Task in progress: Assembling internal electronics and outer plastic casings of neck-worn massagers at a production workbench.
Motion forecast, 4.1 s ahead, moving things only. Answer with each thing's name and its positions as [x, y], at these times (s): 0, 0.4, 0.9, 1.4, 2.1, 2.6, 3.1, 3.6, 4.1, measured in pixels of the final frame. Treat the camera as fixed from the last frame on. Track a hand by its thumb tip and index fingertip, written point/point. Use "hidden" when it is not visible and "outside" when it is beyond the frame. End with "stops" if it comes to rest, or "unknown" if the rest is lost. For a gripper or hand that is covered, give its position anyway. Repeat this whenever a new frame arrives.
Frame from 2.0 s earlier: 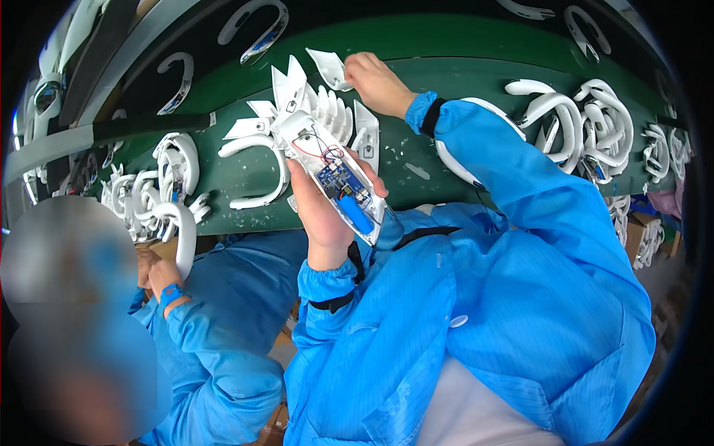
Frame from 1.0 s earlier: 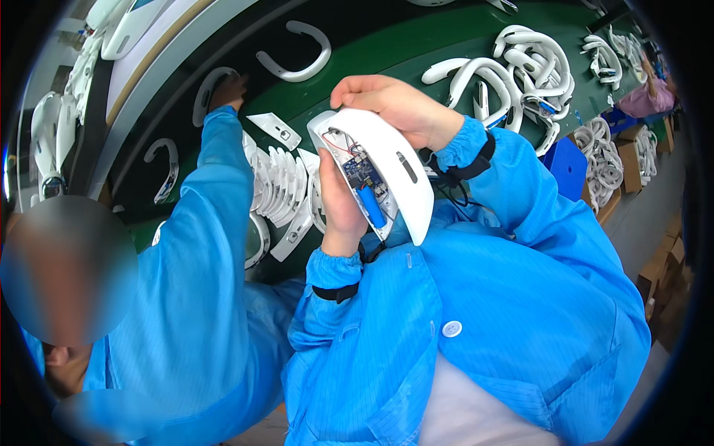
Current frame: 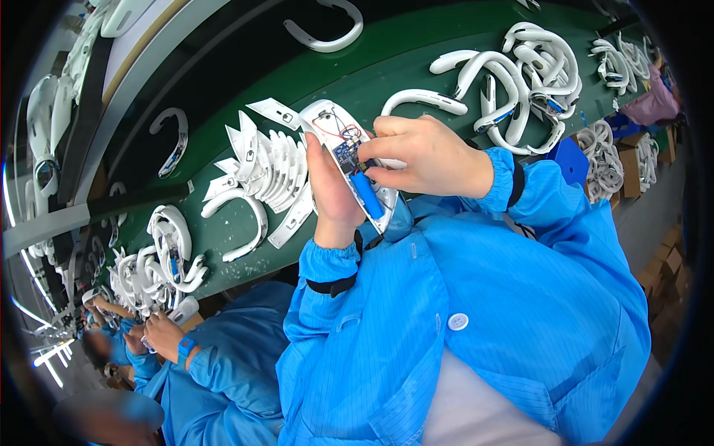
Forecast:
white U-shaped neck massager: [351, 169] [349, 169] [356, 167] [344, 142] [362, 129] [355, 124] [357, 124] [359, 130] [359, 143]
white slotted cover shell: [390, 161] [390, 154] [360, 157] [356, 154] [342, 155] [351, 167] [353, 165] [354, 163] hidden
left hand: [302, 137]/[355, 122] [296, 138]/[353, 122] [305, 139]/[379, 128] [358, 142]/[330, 132] [365, 190]/[320, 149] [375, 181]/[329, 144] [375, 173]/[332, 143] [374, 176]/[340, 153] [336, 129]/[335, 128]
right hand: [380, 175]/[367, 159] [378, 160]/[364, 144] [315, 91]/[307, 89] [364, 126]/[338, 144] [368, 139]/[338, 133] [370, 142]/[341, 135] [371, 141]/[343, 132] [368, 150]/[343, 139] [357, 189]/[345, 153]

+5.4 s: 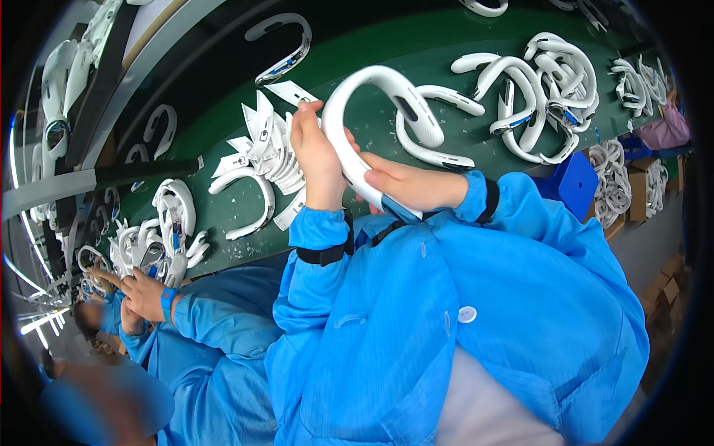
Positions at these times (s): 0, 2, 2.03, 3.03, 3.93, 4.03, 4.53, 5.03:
white U-shaped neck massager: [340, 125] [355, 51] [361, 41] outside stops
white U-shaped neck massager: [296, 45] [296, 45] [296, 45] [373, 16] [310, 132] [305, 132] [278, 124] [276, 122]
left hand: [305, 104]/[330, 105] [340, 114]/[369, 116] [334, 119]/[361, 121] [351, 155]/[357, 157] [262, 131]/[311, 96] [255, 140]/[309, 101] [286, 146]/[317, 102] [300, 139]/[357, 128]
right hand: [362, 174]/[341, 165] [387, 77]/[388, 79] [397, 64]/[399, 66] [359, 58]/[350, 51] [399, 160]/[389, 143] [405, 138]/[400, 125] [354, 137]/[347, 137] [363, 135]/[352, 134]

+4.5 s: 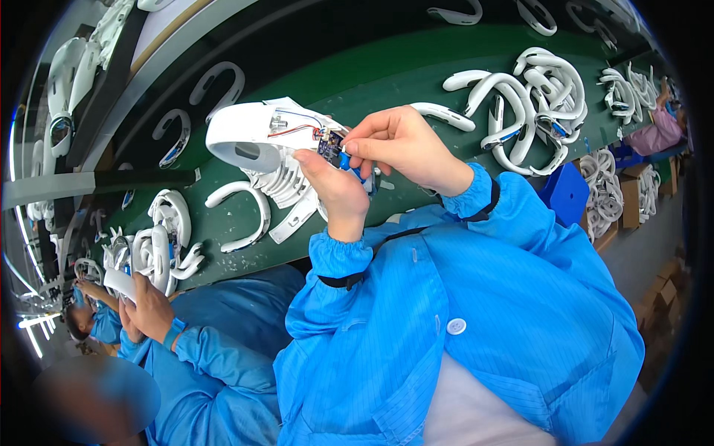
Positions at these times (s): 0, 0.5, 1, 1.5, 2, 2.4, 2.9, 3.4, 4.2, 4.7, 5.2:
white U-shaped neck massager: [279, 134] [279, 131] [277, 127] [269, 124] [268, 124] [265, 123] [305, 140] [327, 147] stops
left hand: [287, 154]/[317, 115] [301, 147]/[355, 140] [307, 144]/[347, 130] [310, 144]/[342, 132] [306, 145]/[335, 133] [316, 142]/[328, 119] [260, 149]/[324, 119] [265, 143]/[342, 118] [270, 140]/[319, 105] [271, 140]/[320, 106] [272, 139]/[341, 114]
right hand: [351, 147]/[344, 148] [360, 146]/[349, 145] [360, 142]/[349, 141] [355, 139]/[345, 139] [353, 139]/[342, 139] [350, 140]/[346, 134] [388, 137]/[386, 135] [375, 134]/[363, 119] [357, 159]/[342, 145] [351, 158]/[336, 143] [357, 158]/[340, 137]

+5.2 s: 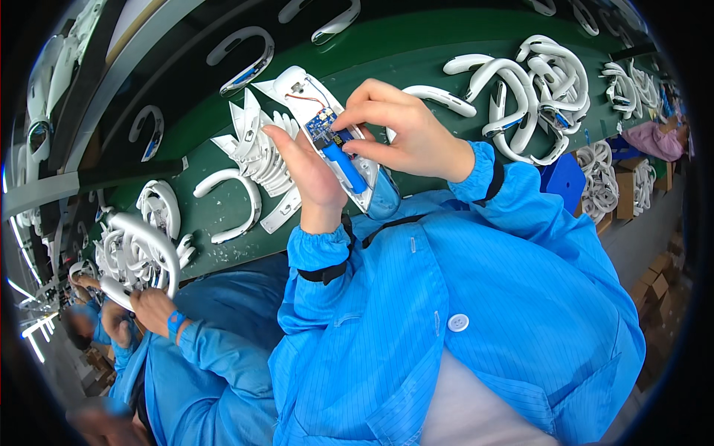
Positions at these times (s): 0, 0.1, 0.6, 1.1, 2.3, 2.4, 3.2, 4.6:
white U-shaped neck massager: [328, 136] [327, 137] [391, 116] [390, 118] [367, 92] [365, 91] [365, 86] [347, 111]
white slotted cover shell: hidden hidden [315, 193] [309, 166] [303, 132] [312, 122] [337, 109] [334, 152]
left hand: [261, 129]/[337, 100] [260, 129]/[338, 101] [298, 155]/[294, 165] [305, 177]/[299, 170] [339, 157]/[283, 126] [343, 154]/[285, 121] [366, 143]/[315, 103] [312, 99]/[355, 114]
right hand: [356, 150]/[338, 127] [361, 134]/[340, 109] [405, 85]/[365, 110] [407, 87]/[367, 118] [374, 98]/[340, 106] [368, 102]/[338, 105] [367, 119]/[340, 127] [363, 204]/[338, 169]

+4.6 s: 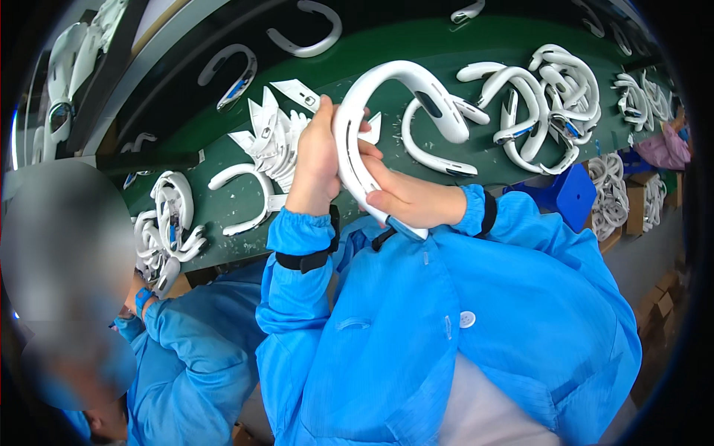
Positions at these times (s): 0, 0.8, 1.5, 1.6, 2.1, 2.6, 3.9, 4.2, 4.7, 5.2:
white U-shaped neck massager: [357, 111] [351, 108] [341, 117] [337, 115] [351, 110] [335, 104] [351, 91] [332, 77] [322, 75] [330, 104]
left hand: [324, 100]/[365, 116] [320, 102]/[349, 134] [320, 107]/[351, 131] [316, 105]/[355, 120] [316, 103]/[358, 129] [312, 92]/[333, 121] [326, 106]/[361, 98] [347, 121]/[394, 117] [339, 117]/[383, 109] [298, 128]/[329, 103]
right hand: [369, 200]/[347, 167] [376, 196]/[360, 164] [360, 179]/[361, 192] [366, 169]/[367, 198] [365, 171]/[364, 191] [359, 166]/[347, 183] [372, 104]/[352, 110] [386, 62]/[367, 115] [391, 76]/[357, 103] [368, 108]/[339, 107]

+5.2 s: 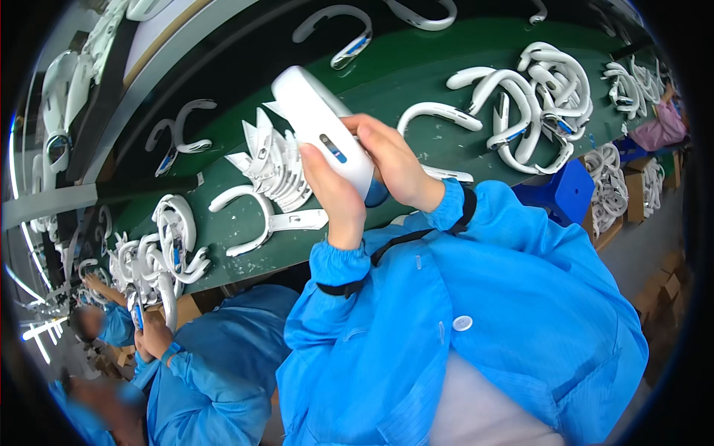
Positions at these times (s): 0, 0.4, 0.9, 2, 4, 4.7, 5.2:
white U-shaped neck massager: [324, 128] [338, 93] [312, 102] [282, 33] stops
white U-shaped neck massager: [351, 36] [351, 36] [351, 36] [397, 29] [292, 155] [290, 156] [307, 148]
left hand: [295, 151]/[324, 123] [293, 141]/[330, 127] [279, 158]/[290, 154] [403, 135]/[416, 138] [310, 177]/[325, 108] [305, 176]/[317, 108] [286, 182]/[317, 116]
right hand: [362, 127]/[334, 127] [351, 159]/[326, 139] [323, 152]/[318, 128] [441, 13]/[431, 14] [375, 147]/[369, 140] [368, 145]/[369, 137] [363, 138]/[354, 143]

